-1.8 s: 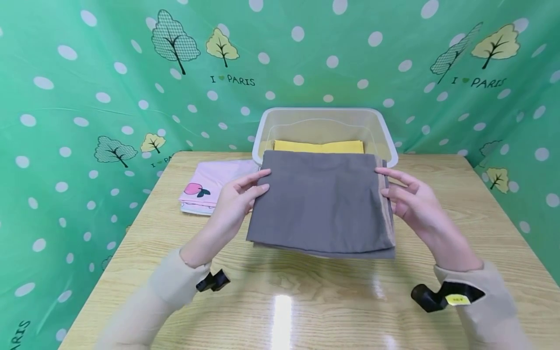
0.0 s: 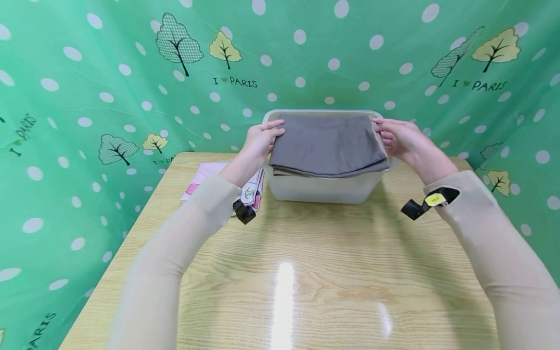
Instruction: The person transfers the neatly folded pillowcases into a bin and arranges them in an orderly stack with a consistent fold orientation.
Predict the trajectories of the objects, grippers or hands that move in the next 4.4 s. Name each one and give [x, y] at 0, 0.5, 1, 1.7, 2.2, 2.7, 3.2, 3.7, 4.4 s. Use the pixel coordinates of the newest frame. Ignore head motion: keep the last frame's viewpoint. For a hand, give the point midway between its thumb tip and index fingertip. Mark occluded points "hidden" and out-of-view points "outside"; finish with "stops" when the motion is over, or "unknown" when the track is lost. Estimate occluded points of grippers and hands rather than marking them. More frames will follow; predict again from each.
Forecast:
folded gray pillowcase: [328, 146] [326, 136] [324, 133] [325, 135] [324, 135] [317, 151] stops
left hand: [281, 123] [282, 116] [282, 114] [283, 118] [282, 118] [280, 120] [275, 120] [269, 129] [252, 153]
right hand: [370, 122] [364, 114] [362, 113] [361, 115] [361, 117] [368, 119] [357, 120] [343, 129] [318, 151]

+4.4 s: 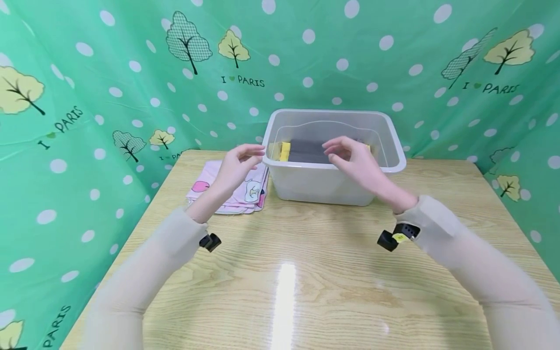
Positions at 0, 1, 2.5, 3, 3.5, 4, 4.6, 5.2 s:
left hand: [258, 152] [228, 173] [204, 181] [200, 179] [196, 178] [196, 179] [192, 186] [189, 196]
right hand: [325, 150] [295, 188] [260, 199] [256, 194] [255, 189] [255, 185] [252, 185] [249, 196]

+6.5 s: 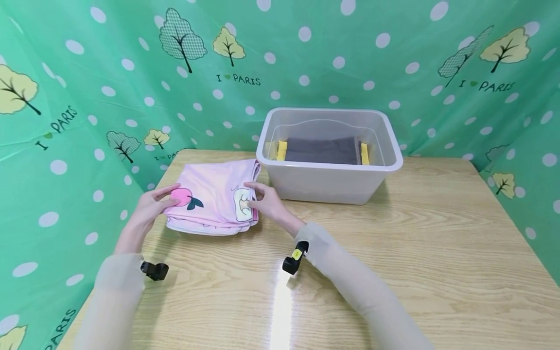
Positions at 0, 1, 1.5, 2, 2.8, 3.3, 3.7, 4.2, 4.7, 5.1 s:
folded pink printed pillowcase: [214, 196] [203, 186] [205, 183] [217, 178] [250, 172] [273, 168] [290, 165] [309, 158] [321, 151] [325, 145]
left hand: [174, 191] [152, 184] [154, 179] [165, 175] [198, 167] [222, 162] [239, 157] [258, 148] [272, 139] [278, 131]
right hand: [242, 194] [235, 186] [242, 180] [257, 175] [292, 171] [316, 166] [334, 161] [354, 152] [364, 143] [367, 136]

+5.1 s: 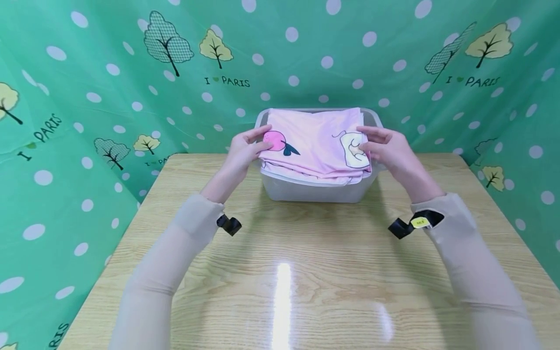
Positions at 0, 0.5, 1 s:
folded pink printed pillowcase: [315, 145] [318, 136] [319, 134]
left hand: [267, 133] [273, 124] [275, 122]
right hand: [356, 135] [358, 127] [357, 124]

